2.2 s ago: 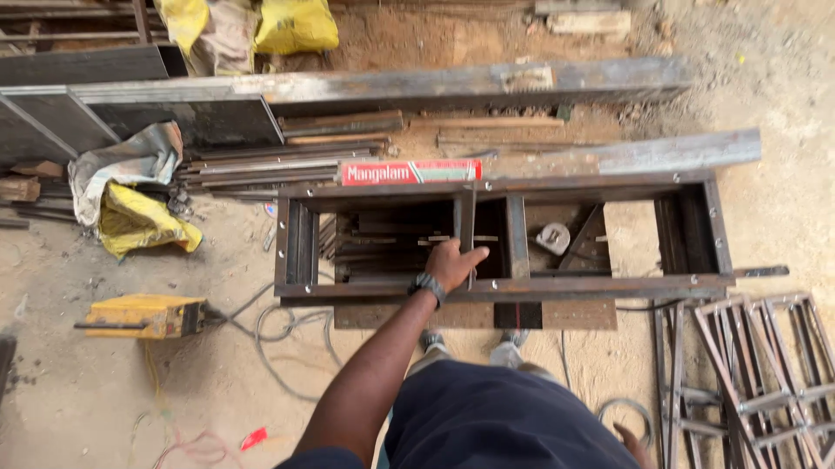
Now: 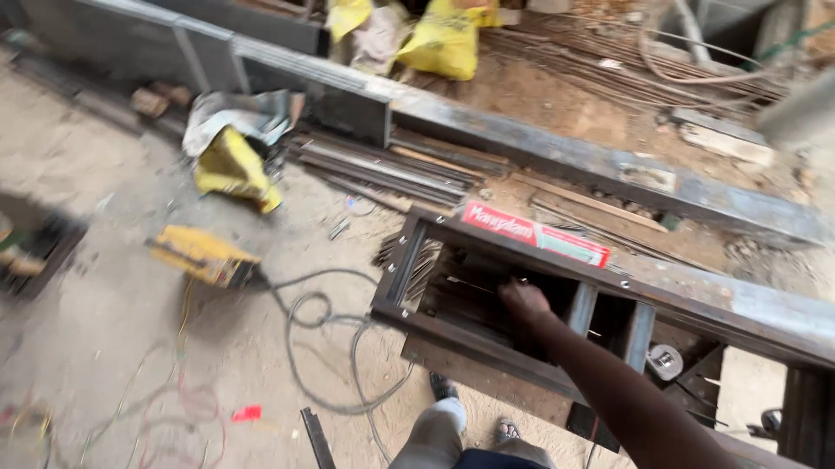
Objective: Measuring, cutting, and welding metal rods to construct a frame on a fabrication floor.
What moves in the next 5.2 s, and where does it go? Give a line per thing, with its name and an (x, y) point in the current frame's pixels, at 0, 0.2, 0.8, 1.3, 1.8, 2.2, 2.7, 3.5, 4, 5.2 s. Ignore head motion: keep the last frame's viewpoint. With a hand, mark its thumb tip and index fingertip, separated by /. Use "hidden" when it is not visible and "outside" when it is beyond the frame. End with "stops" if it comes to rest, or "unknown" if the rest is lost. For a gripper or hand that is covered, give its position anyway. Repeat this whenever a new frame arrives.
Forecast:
short steel angle bar: hidden hidden hidden (399, 403) (394, 419) (414, 431) (410, 430) (539, 363) (694, 370) (716, 369)
short steel angle bar: hidden hidden (781, 341) (627, 341) (605, 329) (597, 330) (599, 335) (683, 381) outside (631, 386)
right hand: (509, 297)/(506, 290) (507, 313)/(508, 301) (758, 379)/(778, 344) (621, 348)/(618, 348) (598, 329)/(593, 329) (588, 328)/(586, 327) (590, 334)/(588, 331) (673, 380)/(665, 375) outside (632, 388)/(625, 380)

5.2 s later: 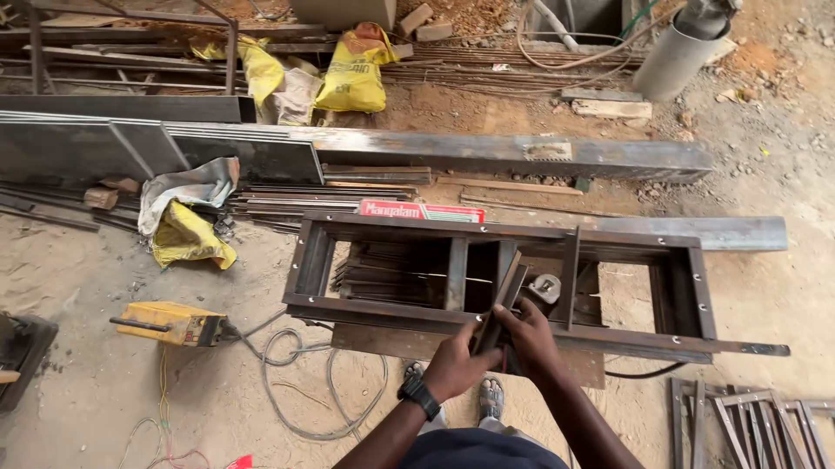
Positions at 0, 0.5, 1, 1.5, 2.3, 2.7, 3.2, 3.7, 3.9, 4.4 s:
short steel angle bar: (501, 306) (476, 294) (470, 269) (464, 268) (464, 269) (464, 272) (465, 267) (461, 264) (461, 262) (455, 266)
silver tape measure: (544, 289) (544, 289) (559, 282) (551, 285) (538, 315) (529, 321) (550, 288) (568, 259) (575, 248) (540, 236)
left hand: (494, 347)/(477, 324) (481, 284)/(491, 294) (471, 293)/(458, 293) (473, 291)/(454, 289) (471, 292)/(457, 290) (471, 294)/(456, 291) (470, 291)/(456, 288) (466, 287)/(452, 283) stops
right hand: (500, 306)/(500, 304) (473, 315)/(488, 293) (547, 285)/(554, 275) (543, 289)/(546, 274) (520, 319)/(555, 311) (511, 334)/(530, 316) unknown

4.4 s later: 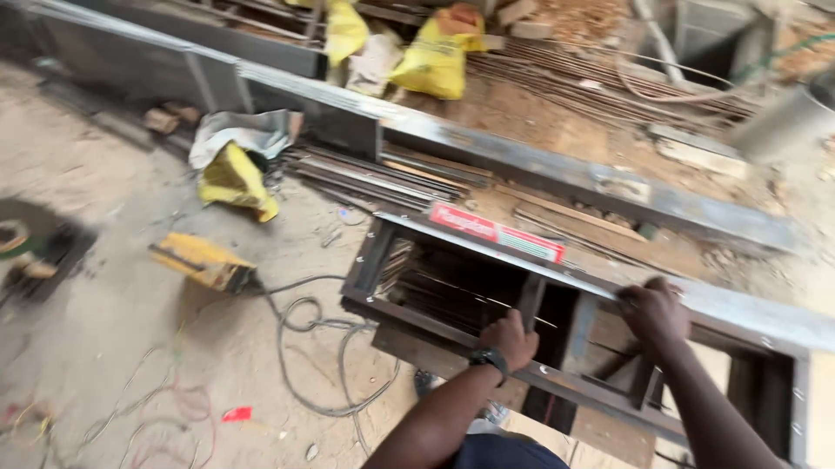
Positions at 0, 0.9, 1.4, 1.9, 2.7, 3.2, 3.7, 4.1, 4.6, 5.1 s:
silver tape measure: (635, 304) (648, 298) (650, 296) (650, 297) (615, 407) (629, 446) stops
right hand: (619, 302)/(622, 295) (615, 302)/(620, 296) (619, 300)/(622, 295) (617, 303)/(621, 296) (601, 415)/(597, 400) (625, 441)/(633, 433) (606, 438)/(636, 437) (603, 438)/(645, 445) (610, 434)/(653, 453) (608, 429)/(649, 450)

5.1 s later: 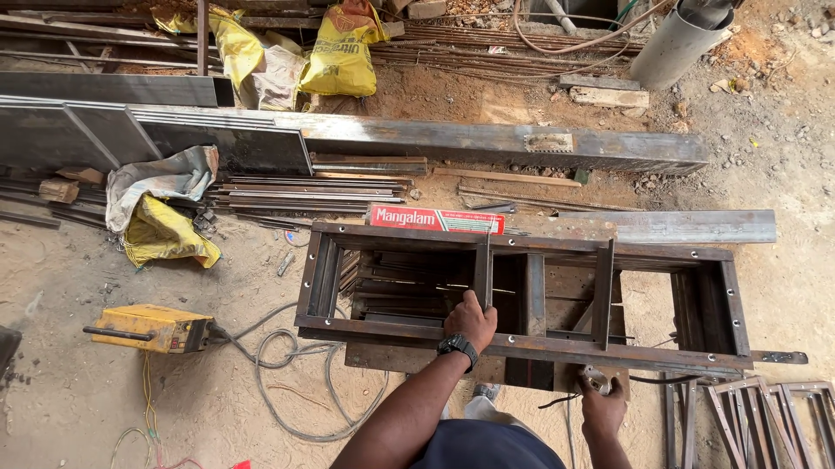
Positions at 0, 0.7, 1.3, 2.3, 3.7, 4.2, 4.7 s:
right hand: (576, 373)/(614, 381) (603, 381)/(639, 387) (729, 335)/(741, 332) unknown

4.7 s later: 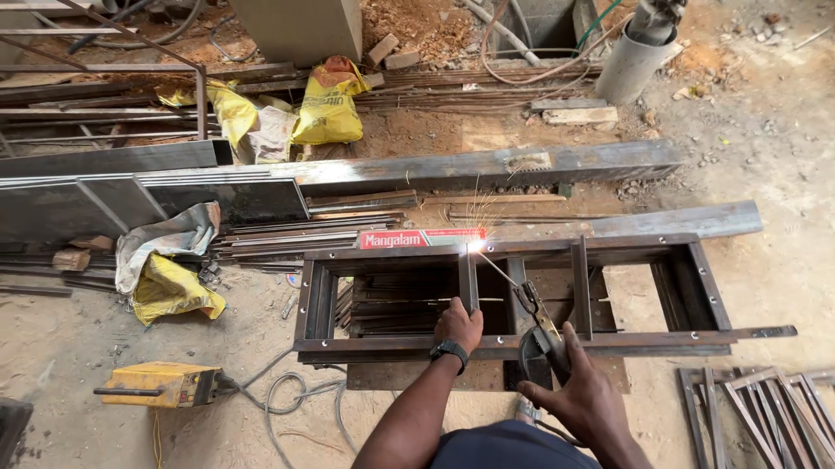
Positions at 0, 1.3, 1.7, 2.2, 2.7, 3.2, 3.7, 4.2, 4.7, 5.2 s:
short steel angle bar: (468, 287) (461, 286) (462, 286) (460, 287) (457, 287) (454, 286) (456, 284) (453, 287) stops
welding electrode holder with cable: (547, 339) (553, 337) (553, 337) (550, 338) (554, 335) (679, 364) (821, 341) (583, 338) (545, 350) (537, 345)
left hand: (472, 311)/(458, 310) (470, 308)/(456, 307) (470, 308)/(456, 307) (468, 310)/(454, 309) (465, 309)/(451, 308) (464, 309)/(447, 302) (461, 306)/(448, 305) (459, 310)/(448, 310) stops
right hand: (519, 391)/(571, 324) (529, 366)/(565, 330) (532, 364)/(567, 332) (529, 362)/(562, 332) (538, 361)/(557, 336) (660, 372)/(670, 365) (802, 348)/(796, 359) (582, 372)/(588, 340) (522, 386)/(549, 344) (520, 379)/(546, 343)

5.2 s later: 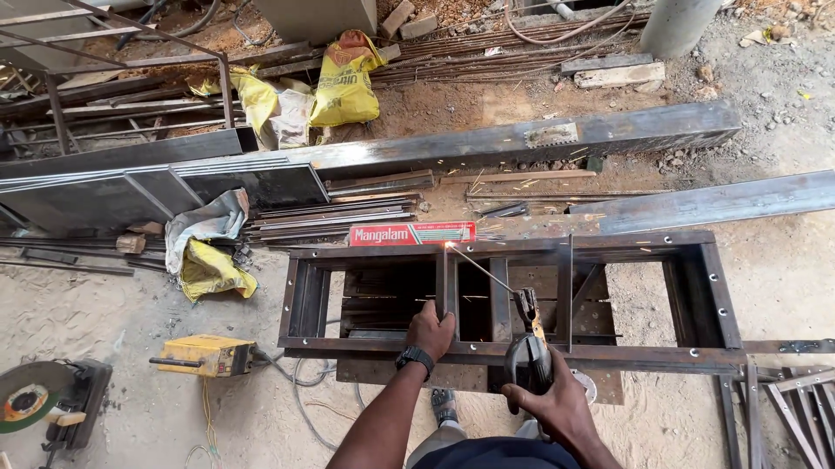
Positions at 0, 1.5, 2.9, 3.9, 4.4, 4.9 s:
short steel angle bar: (446, 292) (446, 295) (453, 309) (441, 313) (443, 309) (461, 313)
silver tape measure: (584, 387) (584, 387) (571, 421) (468, 398) (453, 385) (440, 372)
left hand: (450, 312)/(442, 314) (451, 319)/(444, 318) (446, 328)/(445, 333) (444, 357)/(443, 346) (442, 353)/(443, 341) (458, 355)/(459, 339)

